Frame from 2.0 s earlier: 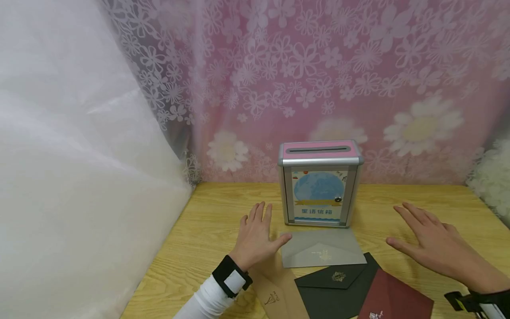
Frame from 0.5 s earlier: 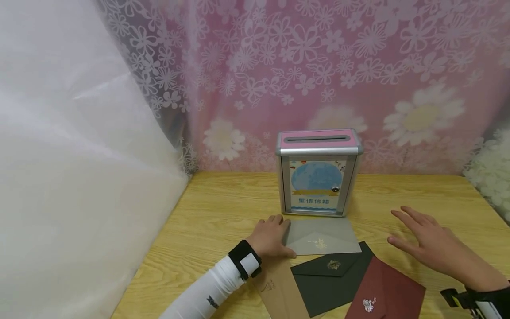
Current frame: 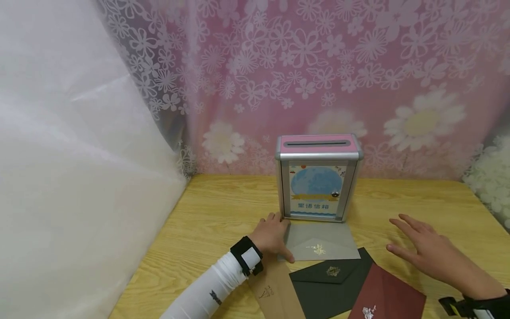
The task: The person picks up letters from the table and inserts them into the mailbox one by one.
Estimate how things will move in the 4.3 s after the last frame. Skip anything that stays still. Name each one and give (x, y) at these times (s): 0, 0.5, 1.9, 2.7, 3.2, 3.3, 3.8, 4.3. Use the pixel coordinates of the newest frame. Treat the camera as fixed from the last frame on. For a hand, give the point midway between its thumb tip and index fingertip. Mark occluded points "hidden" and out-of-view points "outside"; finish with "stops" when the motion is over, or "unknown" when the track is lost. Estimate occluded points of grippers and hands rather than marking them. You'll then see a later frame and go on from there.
gray envelope: (318, 242) (316, 243) (322, 228) (347, 174) (347, 149) (346, 143) (339, 121) (333, 98)
left hand: (296, 239) (294, 240) (292, 224) (306, 194) (317, 176) (315, 168) (308, 145) (304, 128)
right hand: (391, 232) (389, 234) (394, 225) (361, 202) (372, 169) (372, 163) (368, 138) (363, 112)

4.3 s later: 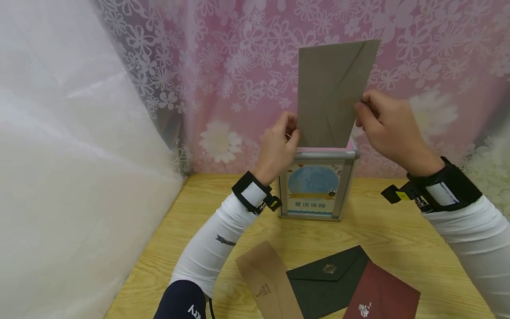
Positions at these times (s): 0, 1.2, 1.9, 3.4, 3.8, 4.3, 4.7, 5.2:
gray envelope: (331, 97) (317, 123) (317, 125) hidden hidden hidden hidden hidden
left hand: (302, 128) (295, 115) (296, 114) (298, 138) (293, 140) (279, 161) (274, 192) (275, 226)
right hand: (360, 111) (341, 132) (337, 117) (335, 140) (343, 140) (361, 149) (373, 165) (375, 182)

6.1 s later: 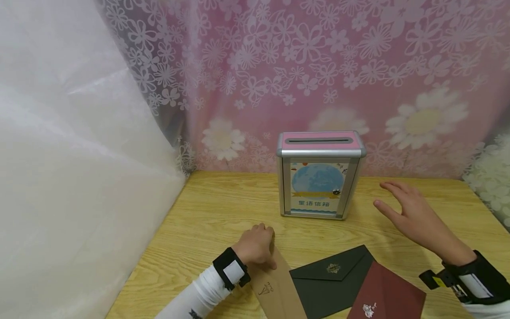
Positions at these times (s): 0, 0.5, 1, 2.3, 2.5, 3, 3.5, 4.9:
tan kraft envelope: (275, 285) (274, 284) (269, 274) (272, 227) (286, 219) (318, 213) (332, 191) (339, 98)
left hand: (278, 251) (276, 250) (271, 233) (276, 186) (291, 182) (324, 183) (324, 158) (313, 124)
right hand: (379, 194) (379, 196) (379, 199) (366, 205) (352, 208) (332, 212) (348, 199) (360, 114)

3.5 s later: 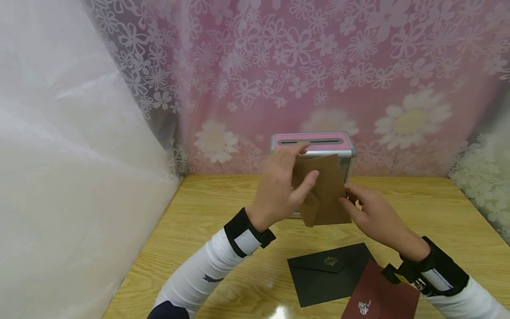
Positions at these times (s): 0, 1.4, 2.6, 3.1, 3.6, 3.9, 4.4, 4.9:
tan kraft envelope: (323, 191) (330, 100) (319, 113) (316, 118) (311, 129) (310, 134) (309, 139) hidden
left hand: (315, 159) (304, 125) (297, 132) (296, 132) (294, 119) (294, 129) (293, 139) (293, 140)
right hand: (340, 198) (349, 116) (344, 96) (343, 99) (331, 121) (329, 128) (330, 137) (330, 138)

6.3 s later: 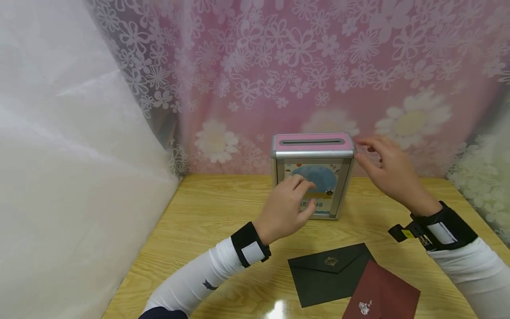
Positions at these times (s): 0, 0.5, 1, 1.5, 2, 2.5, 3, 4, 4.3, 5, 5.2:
dark green envelope: (331, 275) (331, 275) (332, 275) (331, 272) (325, 269) (321, 260) (314, 248) (321, 220) (329, 216) (340, 186) (335, 174)
left hand: (317, 193) (321, 232) (327, 264) (326, 264) (323, 261) (318, 252) (312, 239) (309, 220) (314, 219) (312, 194) (310, 187)
right hand: (359, 149) (364, 165) (370, 185) (374, 197) (373, 200) (373, 202) (375, 203) (367, 211) (367, 209) (377, 173) (371, 170)

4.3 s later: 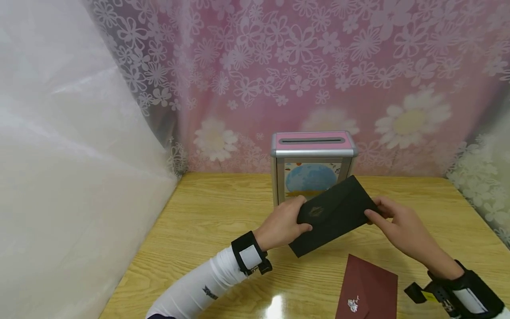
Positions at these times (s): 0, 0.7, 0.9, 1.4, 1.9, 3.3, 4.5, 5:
dark green envelope: (328, 215) (340, 186) (336, 173) (332, 138) (329, 104) (319, 98) (314, 126) (312, 135)
left hand: (314, 218) (311, 194) (310, 186) (307, 156) (306, 129) (301, 117) (299, 117) (298, 131)
right hand: (367, 208) (377, 173) (371, 169) (355, 149) (357, 114) (345, 106) (338, 115) (333, 131)

